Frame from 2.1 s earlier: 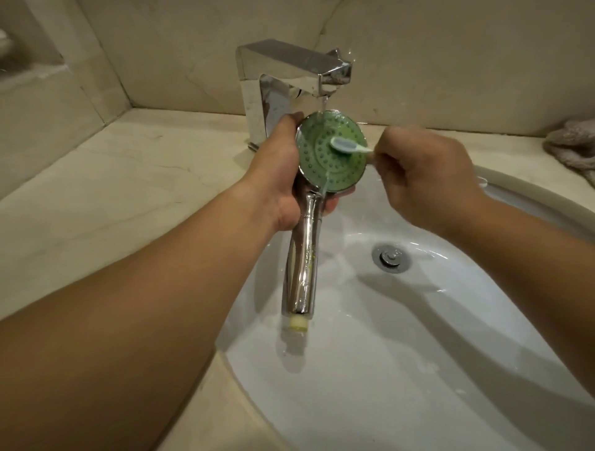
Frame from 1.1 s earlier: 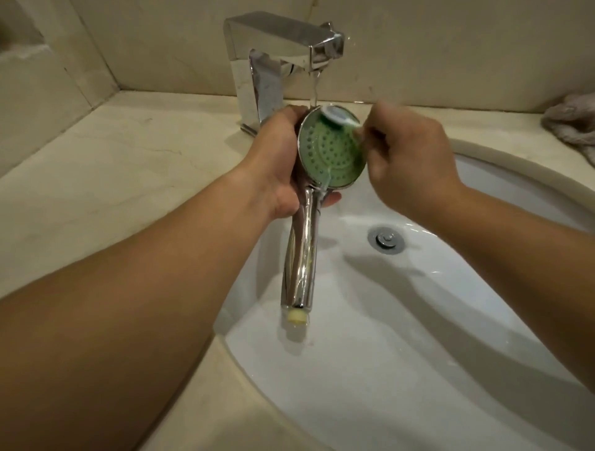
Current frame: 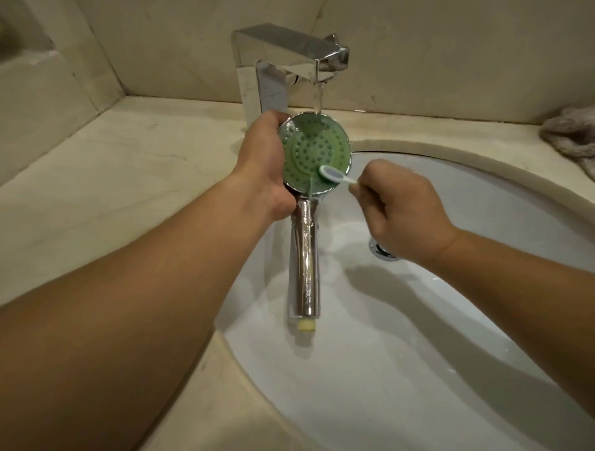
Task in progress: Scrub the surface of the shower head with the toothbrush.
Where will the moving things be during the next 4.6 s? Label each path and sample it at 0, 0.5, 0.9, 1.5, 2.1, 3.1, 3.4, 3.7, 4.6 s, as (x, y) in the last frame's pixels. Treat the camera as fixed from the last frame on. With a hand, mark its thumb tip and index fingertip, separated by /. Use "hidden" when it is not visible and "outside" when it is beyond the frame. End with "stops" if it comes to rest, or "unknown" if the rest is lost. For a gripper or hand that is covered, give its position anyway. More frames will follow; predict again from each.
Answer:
white and gray toothbrush with green bristles: (351, 181) (361, 164) (373, 145) (363, 156) (366, 146) (345, 148) (341, 167) (338, 184) (334, 162)
left hand: (291, 120)/(319, 133) (289, 118)/(317, 129) (295, 115)/(321, 131) (290, 112)/(319, 129) (295, 115)/(323, 130) (313, 127)/(344, 143) (309, 125)/(338, 141) (305, 124)/(334, 137) (314, 127)/(346, 141)
right hand: (356, 183)/(369, 194) (367, 168)/(377, 180) (379, 151)/(390, 164) (371, 159)/(380, 171) (370, 151)/(381, 163) (353, 159)/(358, 158) (350, 172)/(357, 171) (349, 183)/(356, 183) (344, 167)/(350, 166)

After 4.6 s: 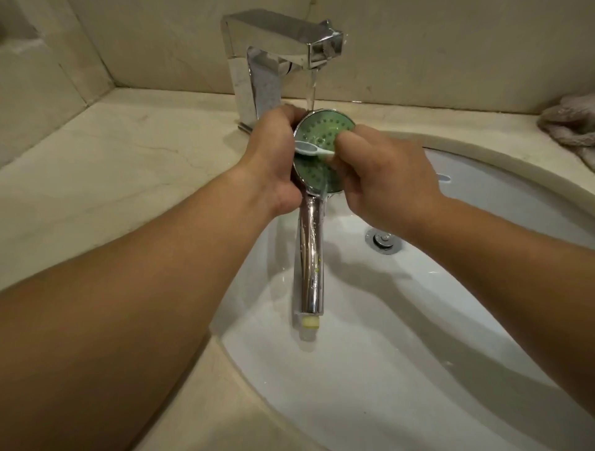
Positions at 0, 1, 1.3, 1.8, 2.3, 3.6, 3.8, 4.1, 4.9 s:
white and gray toothbrush with green bristles: (328, 152) (343, 156) (328, 164) (367, 145) (359, 165) (332, 134) (331, 149) (339, 174) (353, 126)
left hand: (308, 118)/(341, 132) (292, 114)/(322, 125) (294, 114)/(322, 125) (288, 118)/(315, 123) (279, 109)/(313, 119) (303, 121)/(333, 134) (307, 123)/(340, 137) (299, 118)/(331, 128) (309, 123)/(344, 134)
right hand: (338, 157)/(345, 157) (352, 156)/(360, 163) (337, 167)/(346, 170) (374, 149)/(386, 164) (363, 165)/(375, 176) (334, 141)/(347, 143) (338, 160)/(348, 160) (348, 173)/(358, 170) (354, 132)/(367, 140)

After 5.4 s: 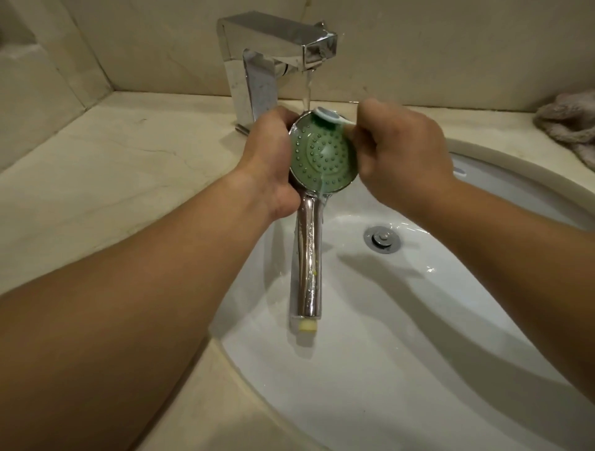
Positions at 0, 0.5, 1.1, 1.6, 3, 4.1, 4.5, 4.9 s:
white and gray toothbrush with green bristles: (349, 123) (351, 137) (349, 151) (347, 148) (358, 160) (322, 158) (331, 138) (327, 180)
left hand: (300, 121)/(331, 130) (284, 120)/(315, 127) (281, 117)/(316, 122) (286, 113)/(317, 123) (284, 115)/(310, 120) (299, 118)/(327, 131) (302, 121)/(334, 131) (292, 117)/(324, 125)
right hand: (351, 131)/(363, 139) (357, 143)/(370, 152) (351, 157)/(363, 164) (355, 150)/(366, 151) (365, 162)/(378, 177) (330, 164)/(340, 164) (341, 147)/(346, 147) (334, 175)/(343, 175)

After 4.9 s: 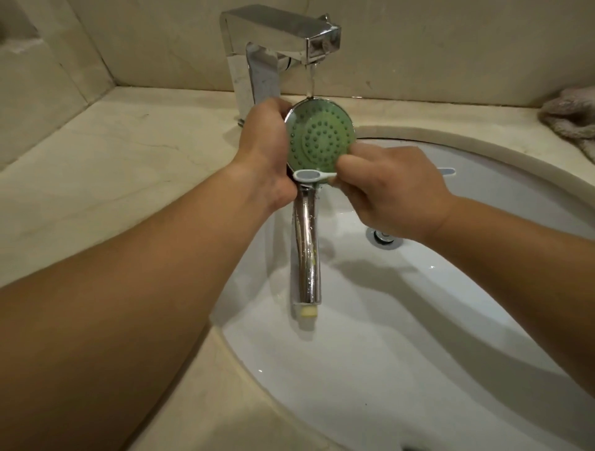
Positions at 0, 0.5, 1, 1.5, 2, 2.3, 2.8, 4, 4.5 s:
white and gray toothbrush with green bristles: (330, 176) (351, 138) (326, 144) (360, 160) (353, 156) (343, 111) (333, 160) (339, 122) (332, 136)
left hand: (295, 112)/(327, 121) (290, 117)/(322, 118) (300, 116)/(327, 124) (277, 116)/(312, 117) (273, 110)/(304, 113) (286, 114)/(320, 118) (287, 115)/(324, 119) (288, 109)/(322, 122) (300, 109)/(330, 121)
right hand: (337, 170)/(346, 171) (359, 144)/(370, 151) (331, 150)/(339, 153) (362, 161)/(374, 176) (356, 158)/(368, 170) (349, 113)/(359, 124) (343, 165)/(350, 166) (346, 127)/(358, 133) (341, 151)/(342, 148)

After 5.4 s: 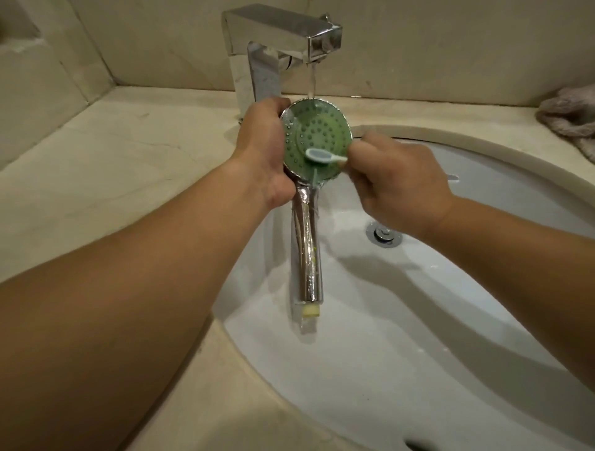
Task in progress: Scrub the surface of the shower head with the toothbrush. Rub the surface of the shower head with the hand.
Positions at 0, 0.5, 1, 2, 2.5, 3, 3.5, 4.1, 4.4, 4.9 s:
chrome shower head with green face: (306, 189) (308, 193) (307, 195) (308, 187) (306, 186) (309, 194) (314, 193) (325, 191) (320, 190) (323, 194)
white and gray toothbrush with green bristles: (341, 159) (339, 131) (338, 132) (354, 167) (324, 164) (372, 247) (375, 259) stops
left hand: (291, 106)/(324, 120) (301, 112)/(332, 127) (303, 112)/(333, 126) (290, 108)/(318, 114) (295, 109)/(323, 119) (295, 111)/(321, 121) (297, 110)/(321, 128) (295, 129)/(325, 129) (292, 128)/(322, 125) (296, 127)/(334, 133)
right hand: (349, 161)/(355, 162) (341, 140)/(350, 145) (341, 141)/(350, 144) (357, 166)/(371, 173) (333, 173)/(338, 170) (380, 245)/(388, 247) (309, 145)/(329, 153) (322, 138)/(344, 132) (289, 138)/(330, 106) (288, 140)/(328, 117)

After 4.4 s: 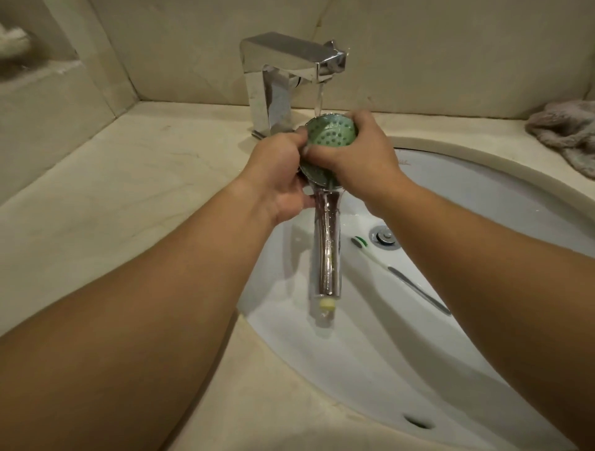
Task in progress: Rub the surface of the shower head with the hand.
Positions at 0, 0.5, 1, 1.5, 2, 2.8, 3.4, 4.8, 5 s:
chrome shower head with green face: (326, 194) (329, 199) (323, 197) (320, 198) (314, 196) stops
left hand: (301, 139)/(328, 136) (304, 139)/(339, 143) (303, 136)/(330, 138) (301, 138)/(323, 137) (297, 136)/(321, 134) (291, 139)/(319, 136) (295, 136)/(325, 134) (292, 137)/(317, 134) (291, 136)/(319, 134)
right hand: (298, 148)/(335, 119) (298, 150)/(333, 130) (299, 134)/(329, 130) (292, 144)/(326, 129) (334, 125)/(318, 121) (323, 170)/(324, 126) (302, 145)/(324, 128) (297, 164)/(321, 129) (320, 155)/(322, 120)

